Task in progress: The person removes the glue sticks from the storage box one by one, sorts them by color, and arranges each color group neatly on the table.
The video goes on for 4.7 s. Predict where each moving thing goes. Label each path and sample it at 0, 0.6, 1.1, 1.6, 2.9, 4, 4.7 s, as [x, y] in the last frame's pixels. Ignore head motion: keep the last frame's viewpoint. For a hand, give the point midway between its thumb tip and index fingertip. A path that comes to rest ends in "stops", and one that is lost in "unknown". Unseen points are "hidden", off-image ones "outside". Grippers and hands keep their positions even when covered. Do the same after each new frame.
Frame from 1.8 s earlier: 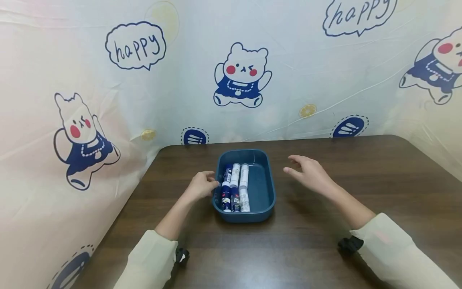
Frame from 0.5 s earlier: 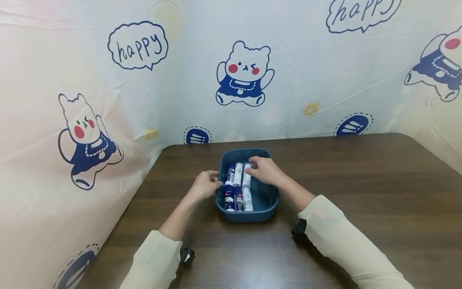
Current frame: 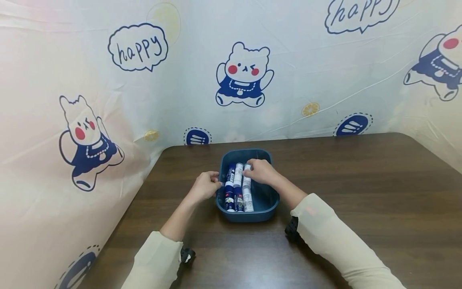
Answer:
white glue stick: [247, 177] [246, 175] [246, 175] [247, 175] [242, 164] [264, 145] [283, 151]
right hand: [238, 168] [237, 175] [239, 175] [239, 176] [237, 164] [259, 147] [279, 153]

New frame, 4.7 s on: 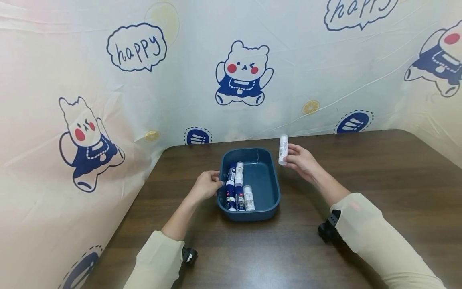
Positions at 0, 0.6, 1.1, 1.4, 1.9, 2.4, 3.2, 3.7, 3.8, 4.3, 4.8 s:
white glue stick: [283, 150] [292, 160] [294, 165] stops
right hand: [279, 152] [288, 161] [290, 165] [289, 167] [288, 169] [287, 170] [287, 170] [289, 167] stops

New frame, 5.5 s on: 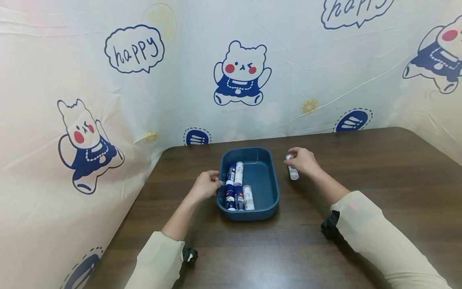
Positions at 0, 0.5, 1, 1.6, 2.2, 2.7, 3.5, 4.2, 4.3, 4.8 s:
right hand: [281, 156] [269, 157] [260, 157] [250, 159] [241, 162] [237, 166] [233, 171] [231, 178] stops

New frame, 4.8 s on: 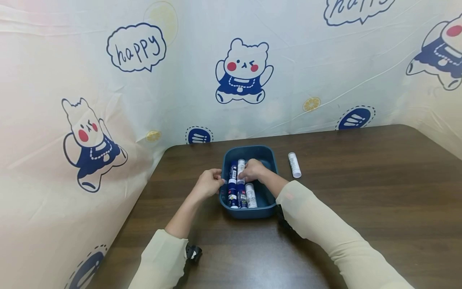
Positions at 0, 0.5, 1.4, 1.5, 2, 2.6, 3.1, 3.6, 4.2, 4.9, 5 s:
white glue stick: [241, 171] [241, 170] [236, 166] [235, 164] [234, 159] [238, 152] [251, 148] [270, 145] [293, 146] [306, 156] [306, 157]
right hand: [234, 175] [234, 172] [230, 167] [230, 166] [229, 159] [234, 153] [247, 150] [266, 146] [290, 148] [301, 158] [302, 159]

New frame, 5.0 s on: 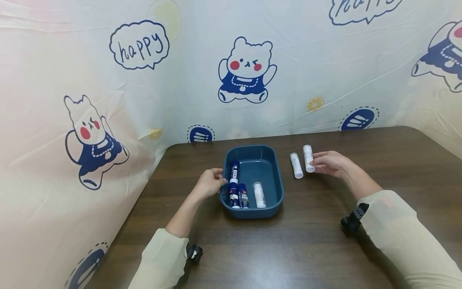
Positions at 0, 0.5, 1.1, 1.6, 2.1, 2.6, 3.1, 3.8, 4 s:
right hand: [304, 159] [304, 162] [303, 166] [301, 167] [301, 168] [301, 168] [303, 165] [290, 161] [285, 161]

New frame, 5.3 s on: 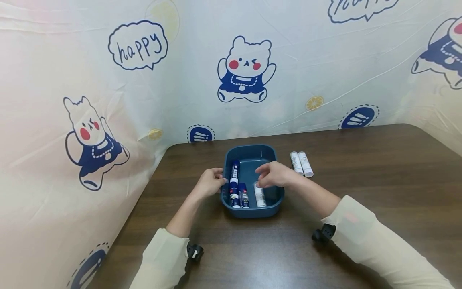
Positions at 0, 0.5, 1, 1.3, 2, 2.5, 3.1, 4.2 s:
white glue stick: [260, 194] [260, 194] [256, 195] [253, 195] [254, 194] [253, 193] [252, 192] [248, 183]
right hand: [250, 178] [248, 183] [247, 188] [246, 194] [245, 194] [245, 191] [244, 187] [240, 177]

